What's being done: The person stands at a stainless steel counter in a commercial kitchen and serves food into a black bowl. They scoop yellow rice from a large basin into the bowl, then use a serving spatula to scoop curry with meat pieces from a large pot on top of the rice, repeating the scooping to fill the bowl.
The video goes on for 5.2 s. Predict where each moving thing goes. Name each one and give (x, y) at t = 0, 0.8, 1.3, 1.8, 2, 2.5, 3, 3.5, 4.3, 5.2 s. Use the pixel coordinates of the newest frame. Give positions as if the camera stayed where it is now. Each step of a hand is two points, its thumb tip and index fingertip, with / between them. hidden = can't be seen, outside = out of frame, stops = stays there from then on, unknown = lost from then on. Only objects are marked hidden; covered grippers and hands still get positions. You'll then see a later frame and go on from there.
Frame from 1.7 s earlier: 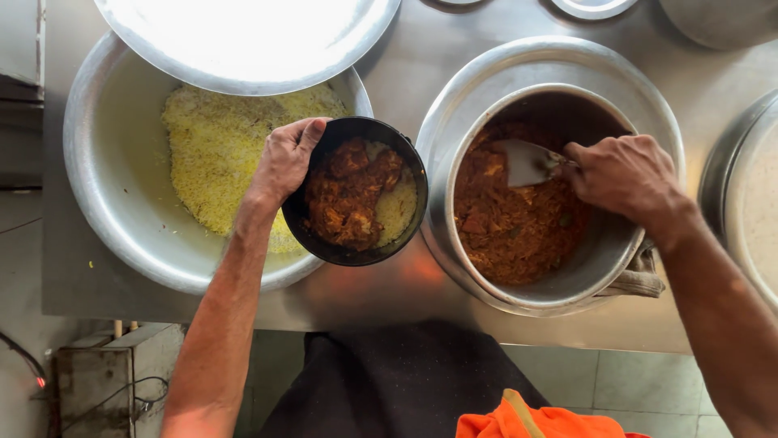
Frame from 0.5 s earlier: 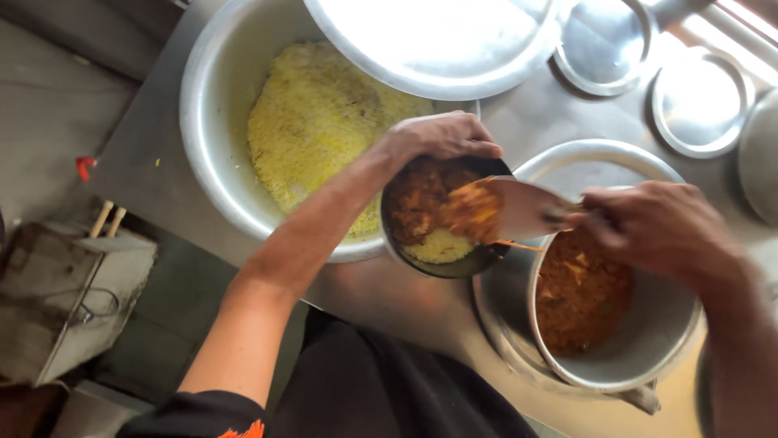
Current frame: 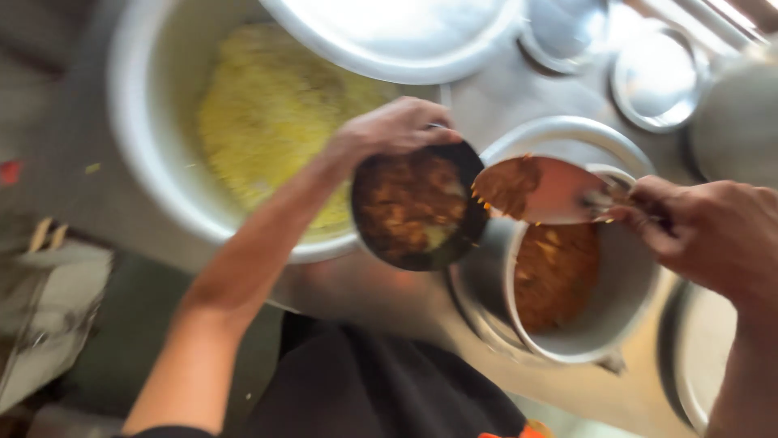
metal serving spatula: (557, 191) (616, 279) (598, 271) (593, 275) (593, 282) (586, 284) (596, 277) (613, 275) (590, 257) (577, 303)
left hand: (458, 142)/(452, 130) (421, 144)/(428, 119) (412, 138)/(426, 119) (421, 143)/(435, 125) stops
right hand: (618, 221)/(632, 208) (640, 289)/(663, 308) (621, 286)/(644, 299) (617, 290)/(642, 305) (619, 296)/(645, 311) (612, 300)/(639, 321) (618, 294)/(639, 322) (636, 292)/(656, 315) (620, 268)/(639, 275) (611, 314)/(623, 315)

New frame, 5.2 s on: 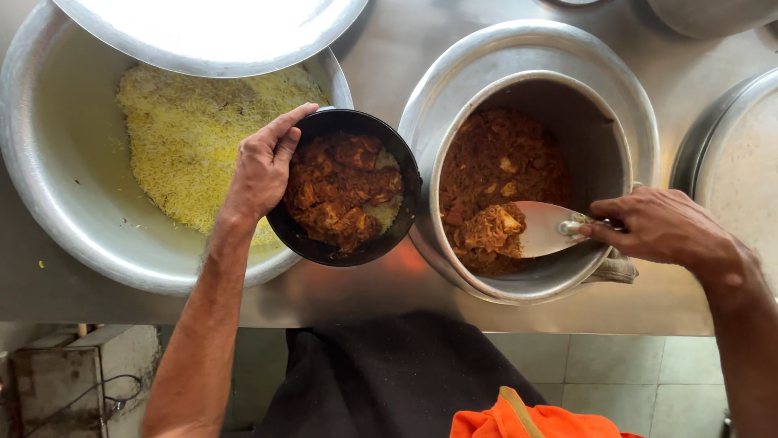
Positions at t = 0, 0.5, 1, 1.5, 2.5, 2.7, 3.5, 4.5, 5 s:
metal serving spatula: (545, 229) (559, 216) (593, 136) (603, 146) (536, 174) (531, 175) (512, 186) (541, 238) (537, 193)
right hand: (579, 230)/(599, 224) (598, 228)/(622, 232) (621, 184)/(649, 197) (646, 184)/(675, 198) (565, 200)/(586, 210) (560, 206)/(582, 214) (571, 208)/(571, 212) (611, 243)/(601, 233) (571, 224)/(583, 230)

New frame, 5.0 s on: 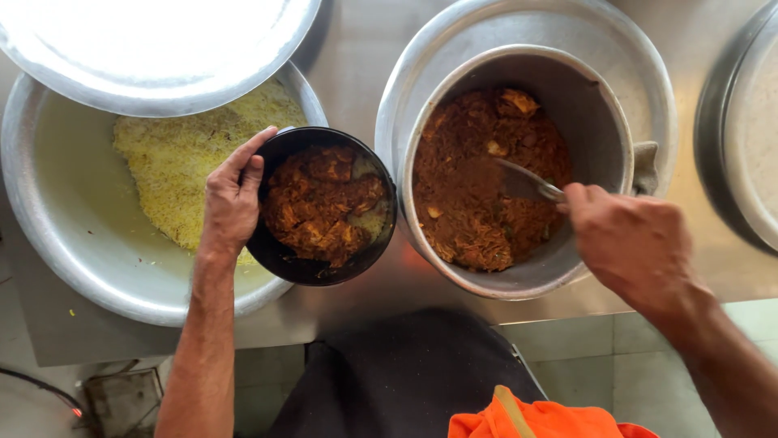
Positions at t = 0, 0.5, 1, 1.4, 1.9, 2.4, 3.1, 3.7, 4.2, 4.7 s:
metal serving spatula: (525, 181) (510, 178) (496, 190) (516, 188) (513, 188) (504, 184) (505, 186) (488, 201) (491, 208) (547, 170)
right hand: (565, 212)/(581, 216) (553, 205)/(577, 212) (548, 202)/(567, 205) (565, 203)/(590, 209) (557, 201)/(587, 207) (542, 191)/(563, 206) (540, 189)/(561, 181) (525, 210)/(541, 196) (535, 220)/(544, 211) (606, 196)/(605, 182)

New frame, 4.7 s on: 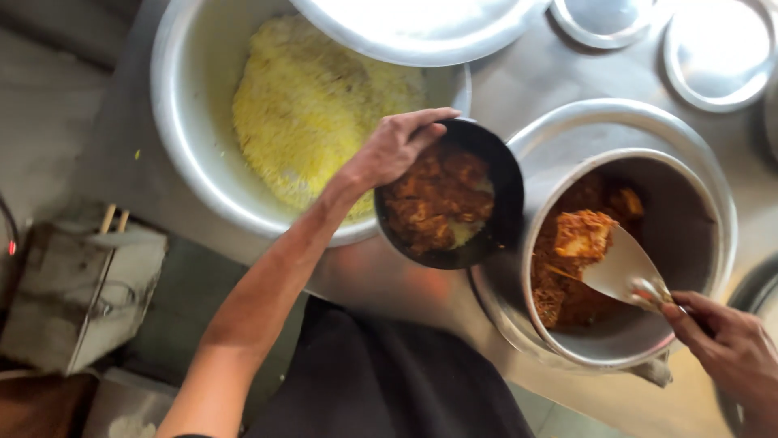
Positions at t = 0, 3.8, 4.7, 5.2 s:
metal serving spatula: (620, 265) hidden (516, 206) (510, 183)
left hand: (438, 129)/(453, 110) (489, 259)/(450, 216) (371, 185)/(372, 170) (339, 201)/(339, 188)

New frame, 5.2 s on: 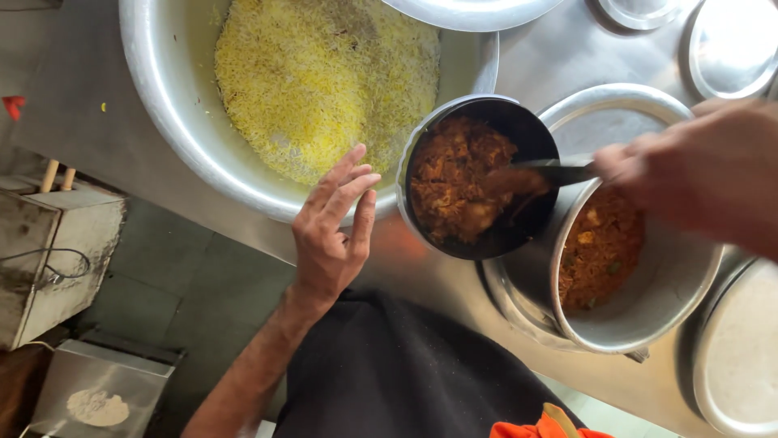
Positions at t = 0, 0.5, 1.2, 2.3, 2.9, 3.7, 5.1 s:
black bowl: (479, 178) (479, 178) (462, 183) (464, 185) (464, 186) (467, 186) (470, 183)
metal serving spatula: (542, 176) (707, 241) (598, 245) (573, 228) (575, 242) (567, 240) (615, 276)
left hand: (370, 190)/(372, 176) (395, 177)/(398, 159) (454, 125)/(458, 104) (457, 123)/(460, 102) (455, 125)/(458, 103) (459, 125)/(463, 104) (462, 125)/(468, 105)
right hand: (633, 171)/(641, 163) outside (645, 273)/(655, 273) (640, 222)/(621, 215) (615, 241)/(615, 238) (629, 230)/(610, 212) (666, 283)/(674, 279)

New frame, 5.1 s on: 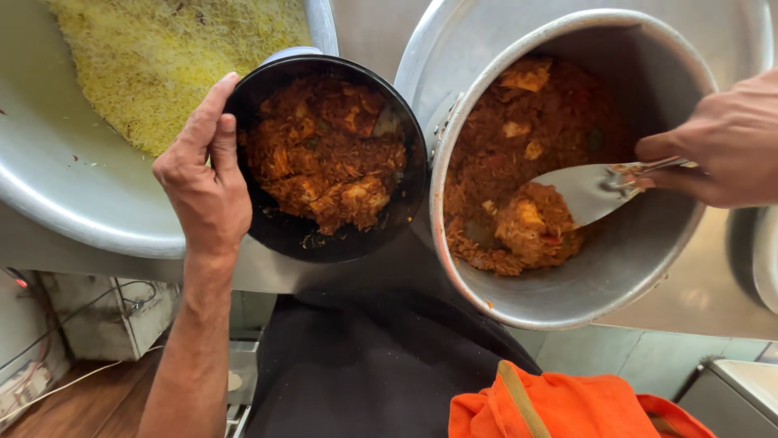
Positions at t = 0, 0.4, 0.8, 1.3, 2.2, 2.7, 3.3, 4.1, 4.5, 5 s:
black bowl: (323, 158) (323, 161) (321, 163) (320, 165) (312, 178) (312, 179) (308, 177) (312, 167) stops
metal serving spatula: (583, 192) (586, 199) (544, 214) (549, 224) (476, 176) (360, 170) (429, 194) (616, 191) (637, 131) (642, 142)
left hand: (232, 111)/(229, 80) (229, 111)/(225, 81) (229, 114)/(223, 78) (228, 116)/(222, 79) (222, 121)/(216, 86) (221, 120)/(214, 86) (219, 120)/(211, 85) (213, 113)/(213, 80) stops
right hand: (648, 188)/(667, 176) (652, 204)/(668, 193) (602, 207)/(623, 191) (612, 221)/(619, 205) (549, 217)/(557, 206) (392, 205)/(450, 201) (494, 267)/(563, 278) (650, 255)/(688, 277) (670, 204)/(705, 232) (670, 191)/(718, 215)

